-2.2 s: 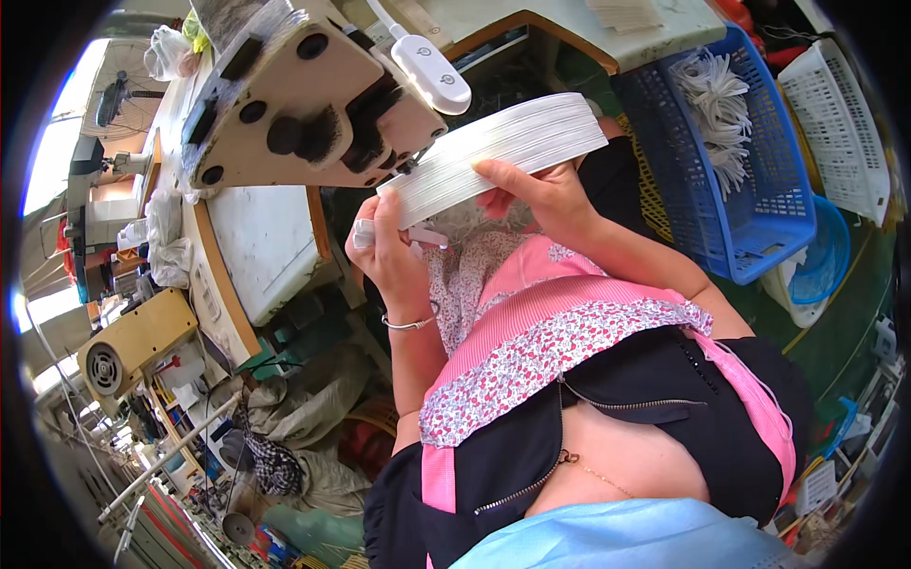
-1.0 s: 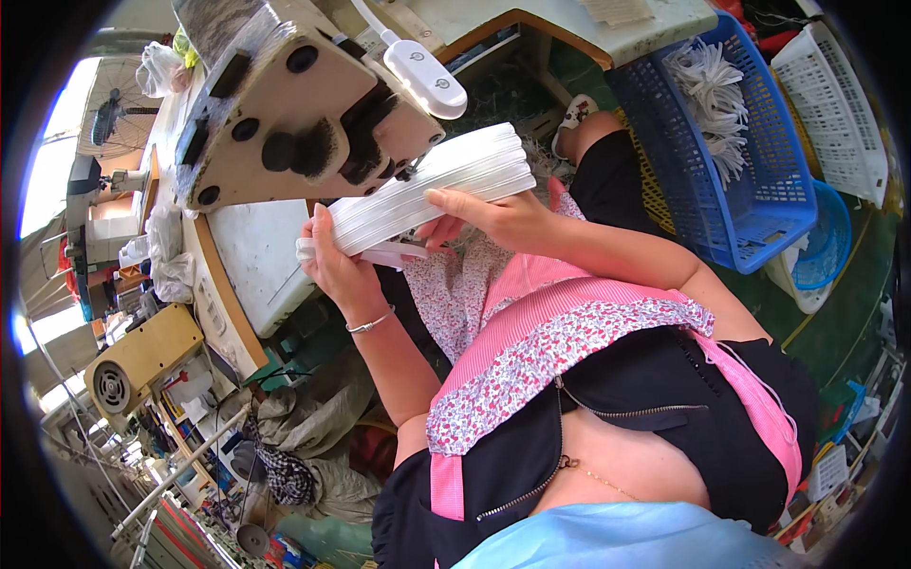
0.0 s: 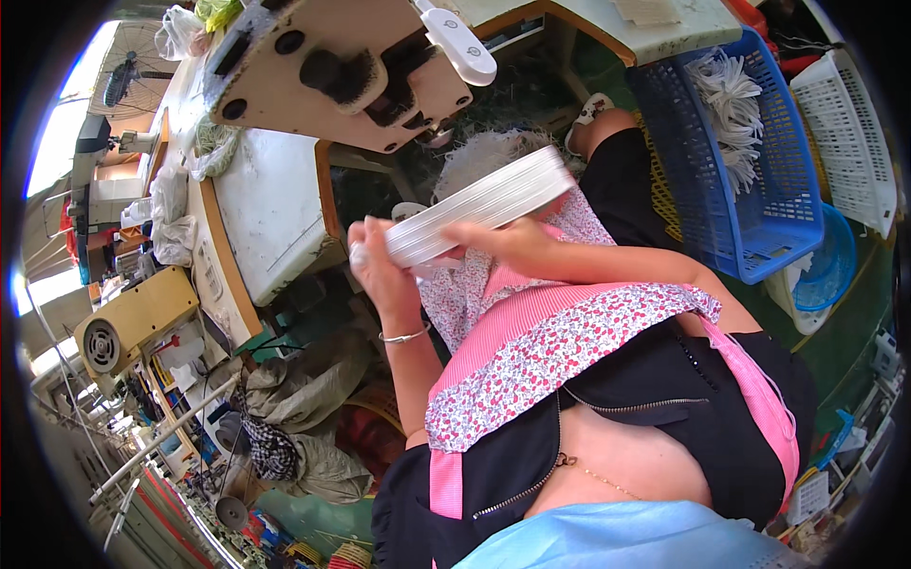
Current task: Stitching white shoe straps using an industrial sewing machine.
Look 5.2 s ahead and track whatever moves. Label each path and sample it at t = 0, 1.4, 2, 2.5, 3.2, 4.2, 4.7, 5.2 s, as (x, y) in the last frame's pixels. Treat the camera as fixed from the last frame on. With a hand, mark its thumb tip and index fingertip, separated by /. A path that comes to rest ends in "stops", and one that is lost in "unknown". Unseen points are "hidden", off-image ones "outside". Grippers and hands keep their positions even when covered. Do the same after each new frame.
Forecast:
bundle of white shoe straps: (473, 211) (512, 123) (488, 135) (436, 156) (410, 217) (519, 113) (513, 114) (481, 127)
left hand: (367, 224)/(382, 231) (411, 165)/(409, 170) (388, 162)/(387, 155) (330, 179)/(335, 184) (316, 240)/(327, 243) (452, 145)/(453, 162) (434, 152)/(435, 162) (386, 169)/(394, 178)
right hand: (452, 236)/(439, 226) (503, 133)/(494, 145) (467, 152)/(459, 154) (468, 153)/(457, 151) (419, 222)/(406, 221) (553, 110)/(530, 109) (533, 115)/(515, 117) (491, 136)/(477, 139)

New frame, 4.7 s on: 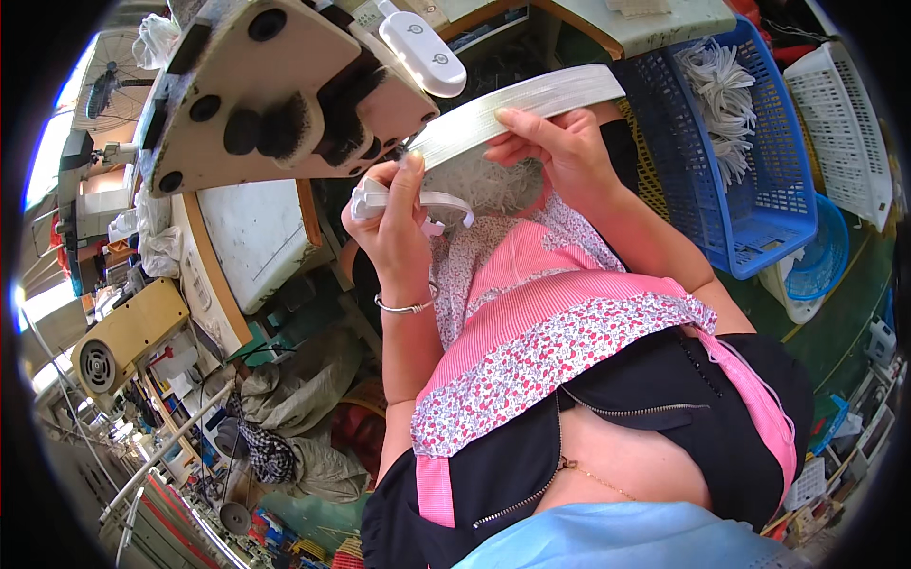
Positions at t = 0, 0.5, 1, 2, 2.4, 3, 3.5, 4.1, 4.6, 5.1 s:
bundle of white shoe straps: (491, 114) (458, 129) (445, 134) (348, 222) (378, 247) (410, 241) (403, 238) (535, 121) (510, 110) (507, 107)
left hand: (409, 158)/(410, 168) (360, 177)/(370, 185) (347, 162)/(360, 168) (273, 251)/(284, 251) (322, 263)/(330, 278) (366, 247)/(372, 261) (351, 250)/(358, 265) (374, 211)/(419, 214) (415, 153)/(424, 153) (410, 156)/(415, 158)
right hand: (512, 115)/(493, 117) (468, 139)/(454, 141) (439, 156)/(432, 155) (357, 220)/(350, 229) (410, 183)/(395, 196) (405, 169)/(401, 197) (400, 189)/(392, 204) (552, 122)/(537, 103) (515, 109)/(499, 97) (499, 121)/(496, 108)

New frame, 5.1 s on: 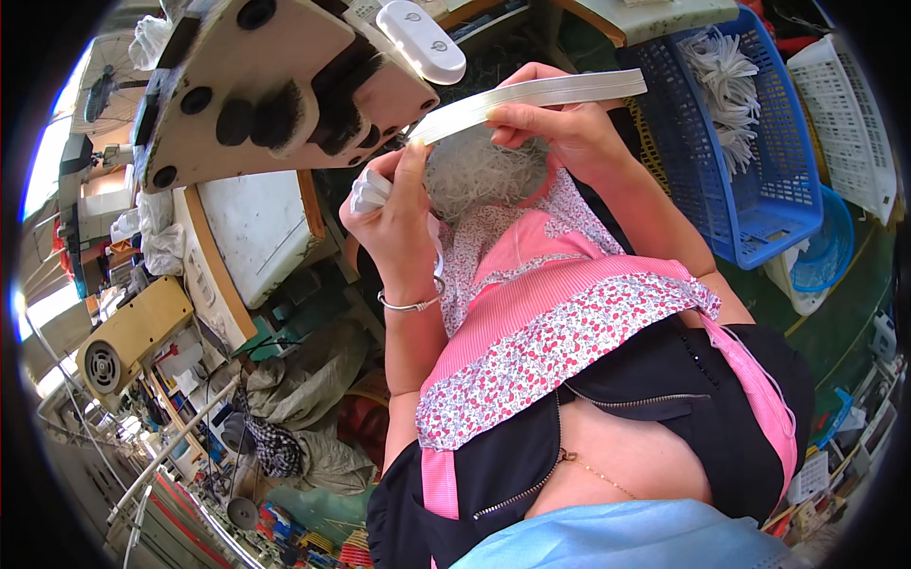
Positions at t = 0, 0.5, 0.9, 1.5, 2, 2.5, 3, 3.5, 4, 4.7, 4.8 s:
bundle of white shoe straps: (510, 97) (495, 94) (474, 112) (443, 124) (358, 168) (336, 248) (528, 163) (542, 111) (540, 116) (504, 95) (507, 93)
left hand: (412, 147)/(418, 149) (385, 159)/(397, 161) (371, 154)/(386, 173) (332, 164)/(332, 181) (278, 205)/(287, 226) (295, 229)/(301, 240) (443, 161)/(474, 152) (443, 176)/(445, 164) (416, 150)/(430, 145) (406, 152)/(414, 149) (398, 159)/(407, 157)
right hand: (502, 110)/(499, 97) (473, 112)/(475, 105) (440, 135)/(453, 124) (538, 99)/(514, 97) (435, 142)/(436, 147) (418, 213)/(431, 188) (499, 185)/(484, 194) (489, 162)/(487, 147) (479, 143)/(474, 132) (467, 103)/(455, 97) (471, 99)/(459, 96)

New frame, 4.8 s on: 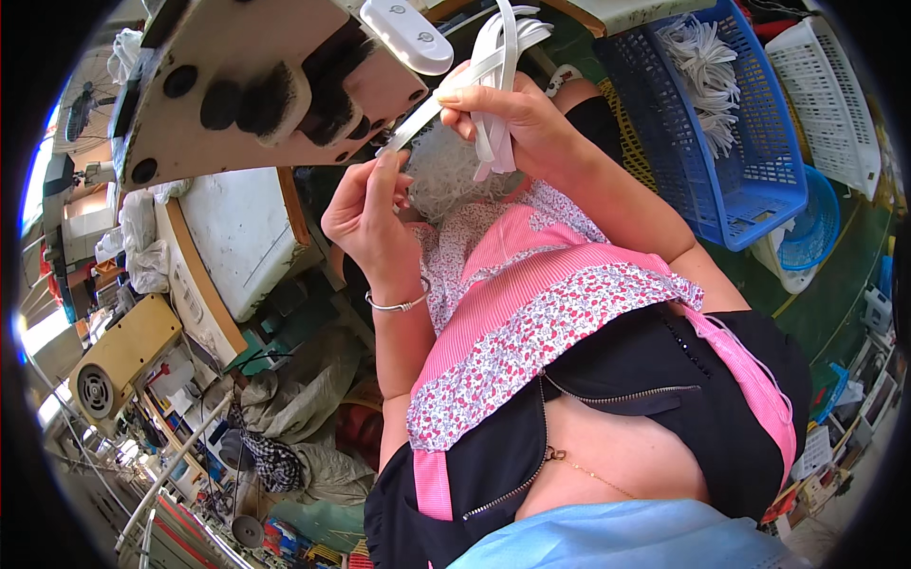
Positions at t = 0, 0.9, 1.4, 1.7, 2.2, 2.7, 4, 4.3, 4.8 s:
bundle of white shoe straps: (492, 85) (477, 91) (496, 85) (483, 92) (473, 96) (500, 85) (472, 111) (511, 111) (513, 92)
left hand: (384, 157)/(393, 154) (384, 156)/(394, 151) (386, 148)/(406, 151) (373, 158)/(388, 155) (372, 162)/(387, 162) (335, 202)/(354, 198) (351, 236)/(375, 248) (434, 182)/(432, 169) (413, 140)/(415, 138)
right hand: (457, 93)/(443, 90) (430, 121)/(421, 122) (457, 100)/(441, 103) (442, 111)/(430, 112) (431, 126)/(421, 124) (456, 100)/(449, 97) (416, 142)/(412, 144) (448, 137)/(445, 133) (460, 118)/(452, 118)

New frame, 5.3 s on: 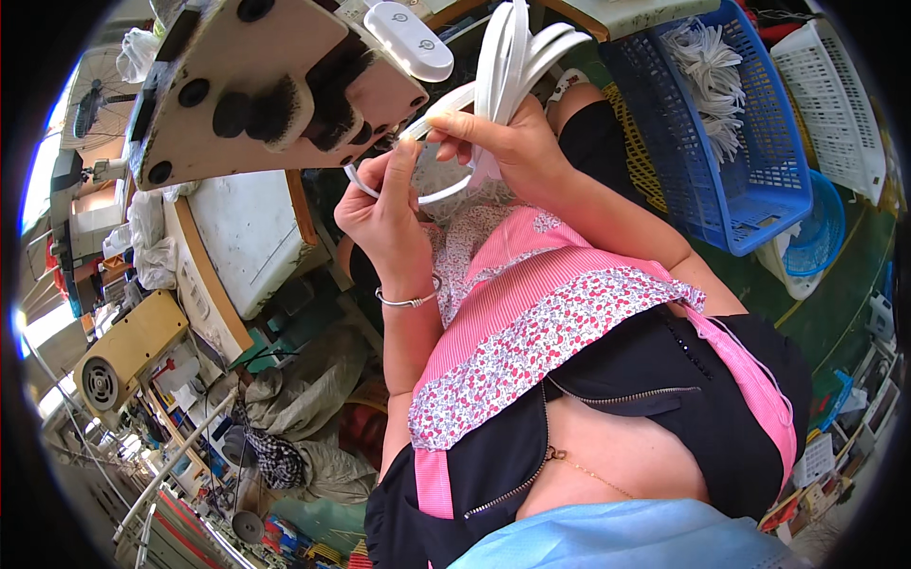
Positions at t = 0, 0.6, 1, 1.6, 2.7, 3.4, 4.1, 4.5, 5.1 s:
bundle of white shoe straps: (501, 85) (485, 97) (476, 101) (486, 99) (486, 103) (456, 121) (506, 110) (485, 142) (489, 111)
left hand: (404, 147)/(406, 149) (354, 195)/(362, 185) (381, 166)/(392, 167) (391, 157)/(395, 166) (298, 242)/(314, 215) (277, 283)/(330, 297) (429, 187)/(428, 185) (473, 188)/(454, 152) (425, 198)/(412, 178)
right hand: (448, 118)/(438, 115) (444, 117)/(428, 121) (427, 132)/(419, 131) (437, 124)/(429, 123) (434, 125)/(425, 126) (405, 153)/(408, 158) (465, 128)/(468, 147) (462, 105)/(458, 147) (504, 52)/(486, 94)

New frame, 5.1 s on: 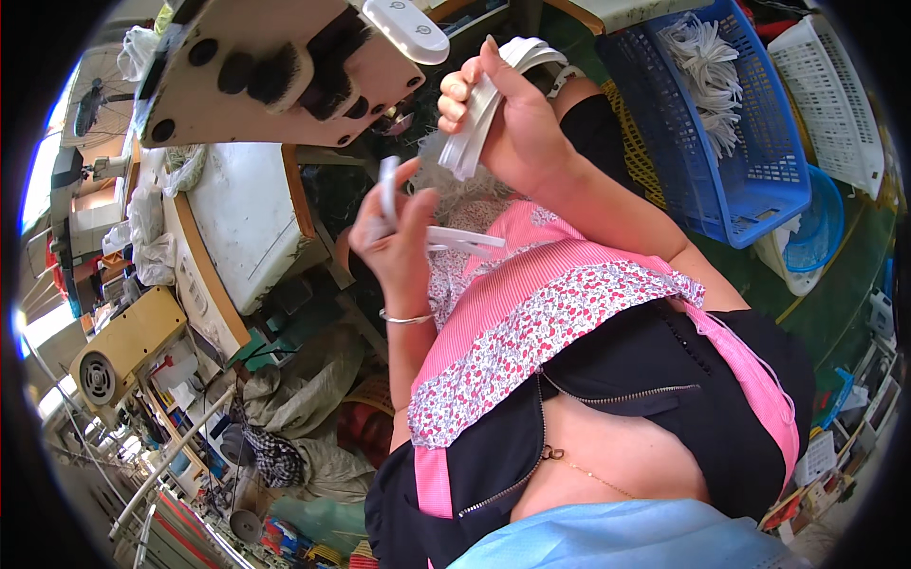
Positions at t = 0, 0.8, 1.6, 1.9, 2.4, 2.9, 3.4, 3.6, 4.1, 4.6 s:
bundle of white shoe straps: (484, 100) (509, 100) (495, 101) (488, 92) (468, 83) (456, 97) (462, 85) (468, 82) (469, 89) (474, 92)
left hand: (421, 188)/(408, 168) (412, 178)/(410, 167) (410, 134)/(413, 138) (401, 133)/(405, 142) (367, 171)/(375, 168) (359, 182)/(364, 168) (396, 141)/(399, 146) (388, 144)/(392, 149) (360, 179)/(368, 169) (324, 217)/(336, 222)
right hand: (498, 41)/(480, 82) (458, 153)/(451, 134) (459, 97)/(457, 99) (449, 95)/(450, 98) (435, 93)/(423, 92) (419, 120)/(411, 118) (426, 110)/(419, 109) (428, 113)/(420, 111) (434, 107)/(425, 105) (441, 96)/(433, 100)

